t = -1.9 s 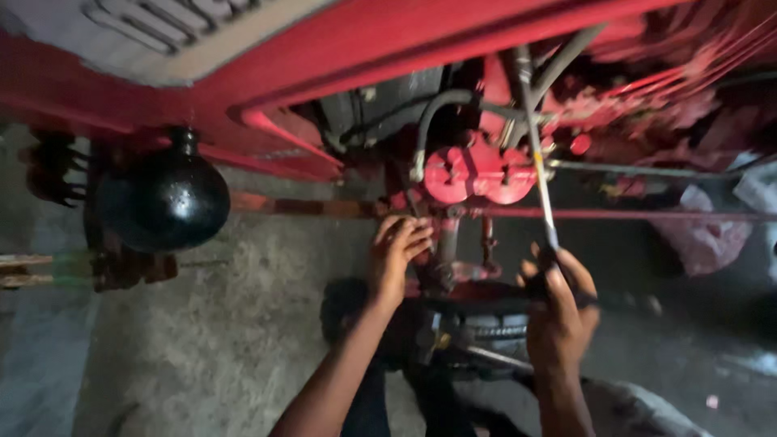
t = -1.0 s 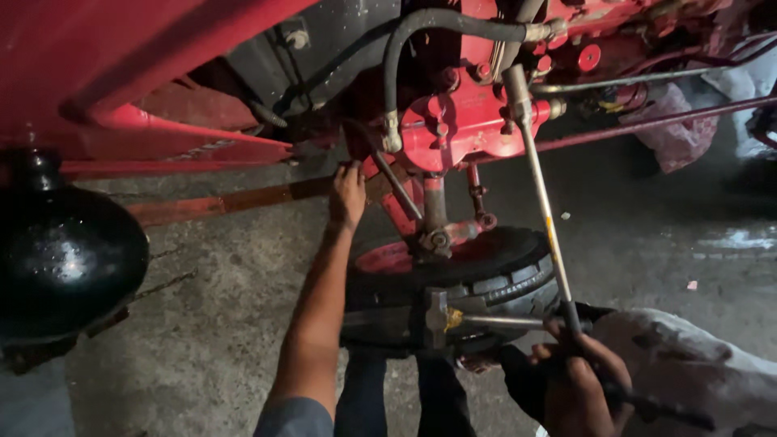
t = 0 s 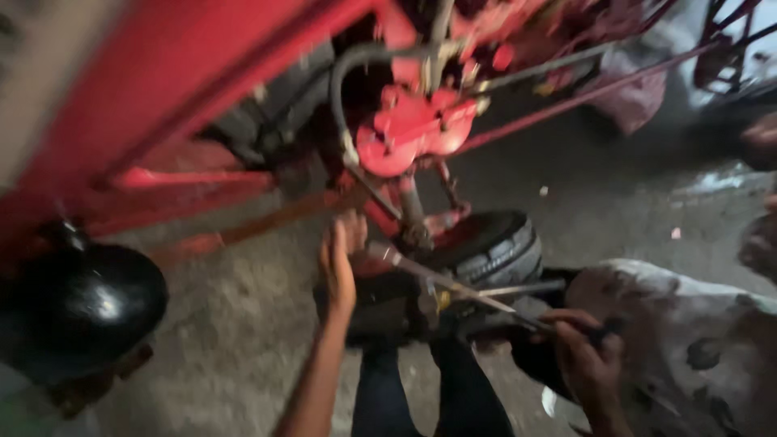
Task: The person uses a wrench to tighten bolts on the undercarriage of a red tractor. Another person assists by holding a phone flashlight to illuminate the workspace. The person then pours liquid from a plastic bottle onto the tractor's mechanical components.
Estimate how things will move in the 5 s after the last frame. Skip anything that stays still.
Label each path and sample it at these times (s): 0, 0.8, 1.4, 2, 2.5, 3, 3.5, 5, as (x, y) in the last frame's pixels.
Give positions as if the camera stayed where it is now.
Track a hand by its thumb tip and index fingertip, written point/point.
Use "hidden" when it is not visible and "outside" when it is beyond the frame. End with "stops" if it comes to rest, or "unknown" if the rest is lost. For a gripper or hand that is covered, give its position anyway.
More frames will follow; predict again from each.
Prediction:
T-handle socket wrench: (483, 299) (506, 313) outside (510, 23) (514, 21) (542, 10) outside hidden
left hand: (337, 229)/(353, 219) (457, 320)/(441, 322) (467, 241)/(455, 237) (434, 125)/(427, 128) (424, 122)/(413, 118) (468, 53)/(456, 51) (448, 20)/(450, 20) outside
right hand: (563, 326)/(549, 319) (521, 262)/(515, 235) (699, 84)/(676, 69) outside (491, 13)/(494, 0) (487, 80)/(483, 66) (508, 127)/(499, 113) outside

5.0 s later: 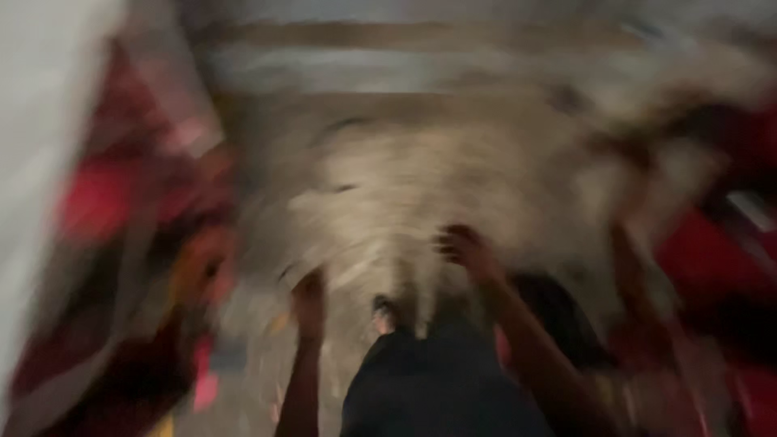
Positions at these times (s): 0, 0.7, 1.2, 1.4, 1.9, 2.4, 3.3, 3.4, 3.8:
clear plastic bottle with green label: hidden outside (561, 428) (634, 424) (733, 433) outside outside stops
left hand: (306, 275)/(319, 264) (498, 321)/(536, 314) outside (575, 414)/(666, 429) outside outside outside outside outside
right hand: (454, 232)/(448, 226) (621, 362)/(624, 353) outside outside (628, 393)/(689, 418) outside outside outside outside

